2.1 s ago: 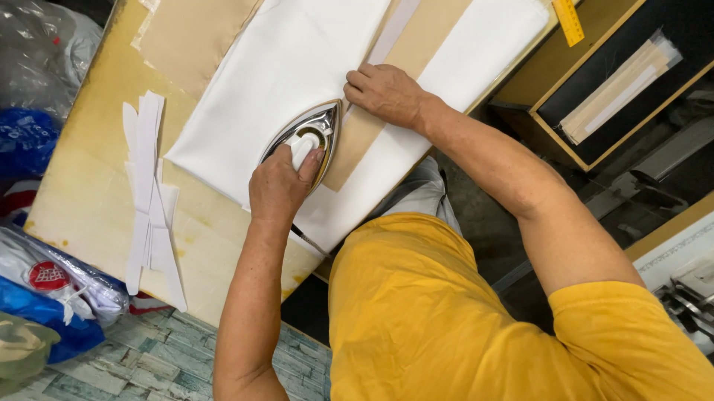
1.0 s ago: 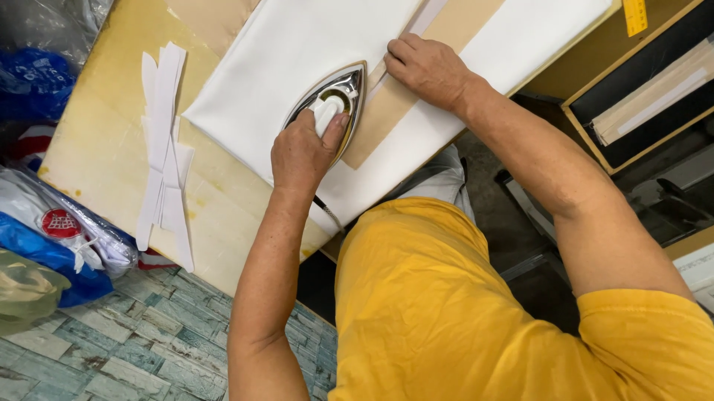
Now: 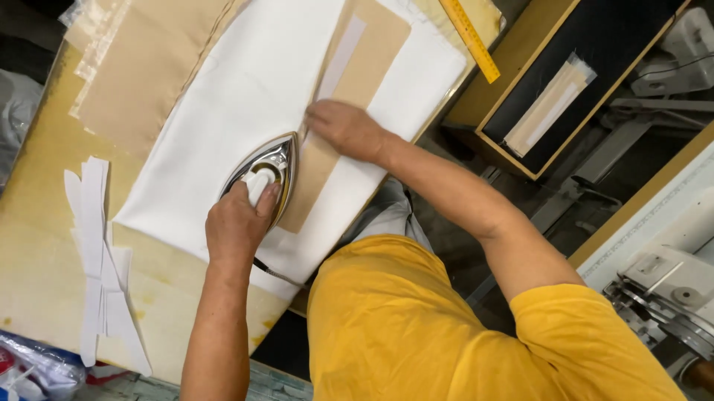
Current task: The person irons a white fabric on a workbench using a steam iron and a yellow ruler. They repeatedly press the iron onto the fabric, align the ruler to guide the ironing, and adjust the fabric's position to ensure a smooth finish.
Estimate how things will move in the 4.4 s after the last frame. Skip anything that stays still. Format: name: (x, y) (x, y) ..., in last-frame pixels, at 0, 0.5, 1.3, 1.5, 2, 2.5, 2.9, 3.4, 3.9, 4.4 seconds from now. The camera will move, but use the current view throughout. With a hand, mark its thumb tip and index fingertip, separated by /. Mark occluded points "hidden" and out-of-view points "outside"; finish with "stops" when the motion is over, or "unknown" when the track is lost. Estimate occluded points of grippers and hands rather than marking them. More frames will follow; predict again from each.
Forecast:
yellow ruler: (466, 33) (459, 18) (370, 71) (370, 69) (369, 63) stops
right hand: (316, 118)/(317, 114) (462, 21)/(469, 2) (389, 91)/(387, 75) (389, 89)/(388, 71) (387, 85)/(384, 63) (384, 82)/(381, 65) (385, 77)/(381, 63) (384, 79)/(380, 63) (384, 77)/(379, 61) (387, 73)/(380, 58)

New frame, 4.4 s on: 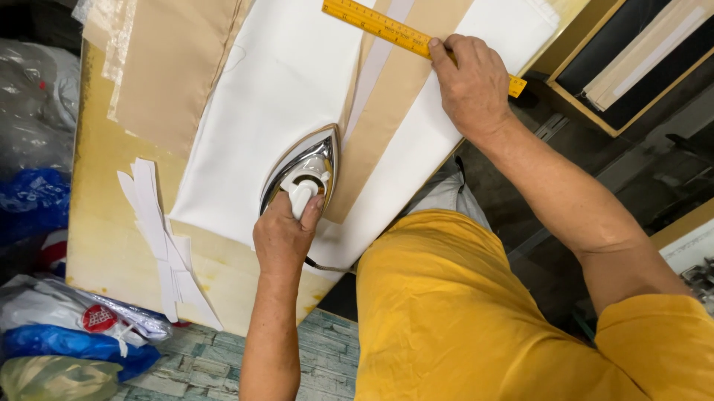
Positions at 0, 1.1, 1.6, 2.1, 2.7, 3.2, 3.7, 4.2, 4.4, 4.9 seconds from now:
yellow ruler: (422, 43) (425, 39) (431, 36) (434, 35) (436, 34) (440, 39) (589, 17) stops
right hand: (445, 52)/(438, 38) (449, 51)/(436, 34) (452, 52)/(435, 33) (453, 50)/(439, 36) (452, 50)/(440, 38) (451, 51)/(448, 34) (458, 33)/(446, 22) (359, 88)/(339, 93) (351, 93)/(353, 104) (356, 98)/(357, 104)

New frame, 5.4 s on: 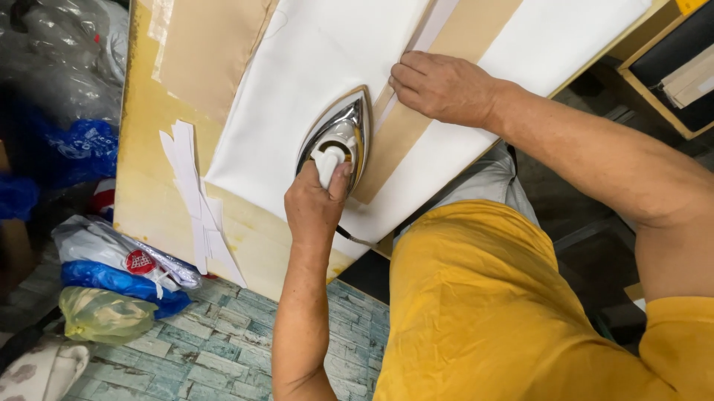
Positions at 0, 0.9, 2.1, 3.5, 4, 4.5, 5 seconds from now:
chrome iron with white handle: (334, 146) (344, 135) (353, 110) (363, 91) (364, 90) (368, 83) (377, 68)
beige fabric strip with white interfacing: (421, 74) (428, 71) (431, 70) (437, 62) (436, 63) (442, 57) (446, 57)
left hand: (348, 167)/(322, 185) (358, 159)/(324, 170) (369, 134)/(336, 148) (376, 114)/(340, 134) (379, 113)/(340, 130) (383, 104)/(347, 125) (390, 91)/(353, 113)
right hand: (396, 80)/(402, 84) (407, 53)/(405, 61) (418, 48)/(418, 52) (435, 24)/(432, 29) outside/(447, 19) (448, 5)/(444, 9) (458, 0)/(445, 4)

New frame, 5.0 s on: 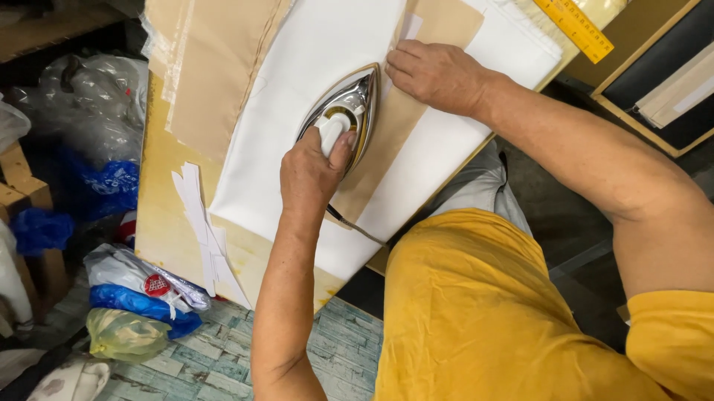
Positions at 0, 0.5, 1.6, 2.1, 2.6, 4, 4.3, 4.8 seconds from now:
chrome iron with white handle: (338, 118) (339, 119) (345, 101) (347, 102) (346, 97) (355, 79) stops
left hand: (349, 136)/(323, 154) (351, 136)/(323, 152) (358, 118)/(328, 140) (361, 118)/(328, 137) (361, 110)/(330, 133) (369, 92)/(335, 116) stops
right hand: (399, 62)/(389, 66) (404, 41)/(402, 54) (402, 43)/(402, 51) (414, 26)/(409, 38) (416, 24)/(410, 33) outside/(439, 2) outside outside

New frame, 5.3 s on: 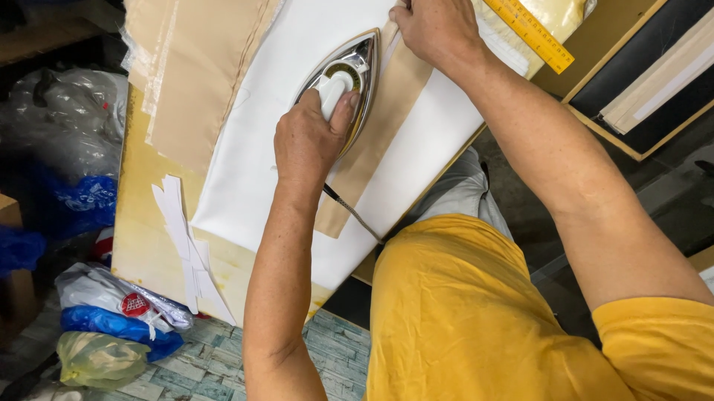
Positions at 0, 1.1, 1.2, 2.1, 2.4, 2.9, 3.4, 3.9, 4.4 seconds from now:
chrome iron with white handle: (338, 85) (346, 71) (348, 68) (355, 57) (351, 62) (357, 68) (349, 72) (349, 66) (358, 80)
yellow ruler: (529, 31) (529, 31) (529, 31) (529, 31) (529, 31) (529, 31) outside outside outside
beige fabric strip with white interfacing: (382, 118) (383, 116) (383, 115) (370, 131) stops
left hand: (352, 95)/(320, 122) (361, 80)/(327, 108) (363, 78)/(328, 104) (375, 63)/(336, 92) (377, 58)/(341, 84) (376, 57)/(344, 86) (379, 54)/(351, 74) (377, 43)/(355, 77) (396, 54)/(373, 92)
right hand: (396, 13)/(416, 19) (405, 8)/(419, 21) (403, 7)/(417, 22) (503, 218)/(460, 206) outside/(603, 382) outside (482, 19)/outside outside outside

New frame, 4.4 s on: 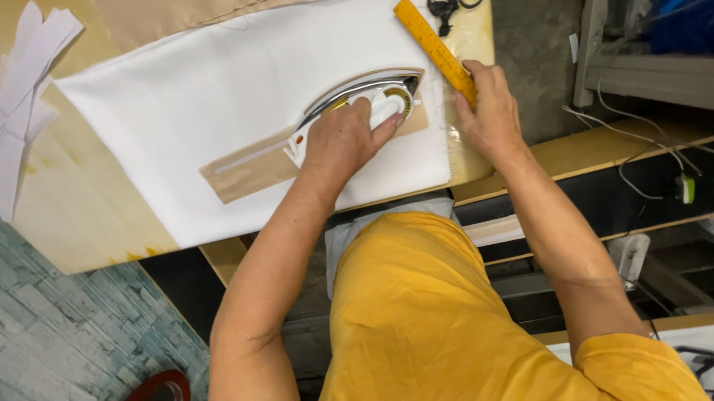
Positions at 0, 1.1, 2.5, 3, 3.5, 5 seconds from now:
chrome iron with white handle: (360, 109) (353, 134) (257, 127) (272, 134) (278, 130) (225, 128)
yellow ruler: (446, 63) (427, 50) (429, 69) (436, 68) (437, 66) (390, 89)
left hand: (400, 119)/(362, 125) (396, 142)/(362, 154) (283, 135)/(247, 146) (298, 143)/(264, 149) (308, 138)/(274, 145) (257, 133)/(222, 140)
right hand: (459, 95)/(466, 63) (425, 60)/(412, 50) (407, 103)/(414, 69) (409, 103)/(414, 67) (410, 99)/(417, 64) (370, 123)/(375, 87)

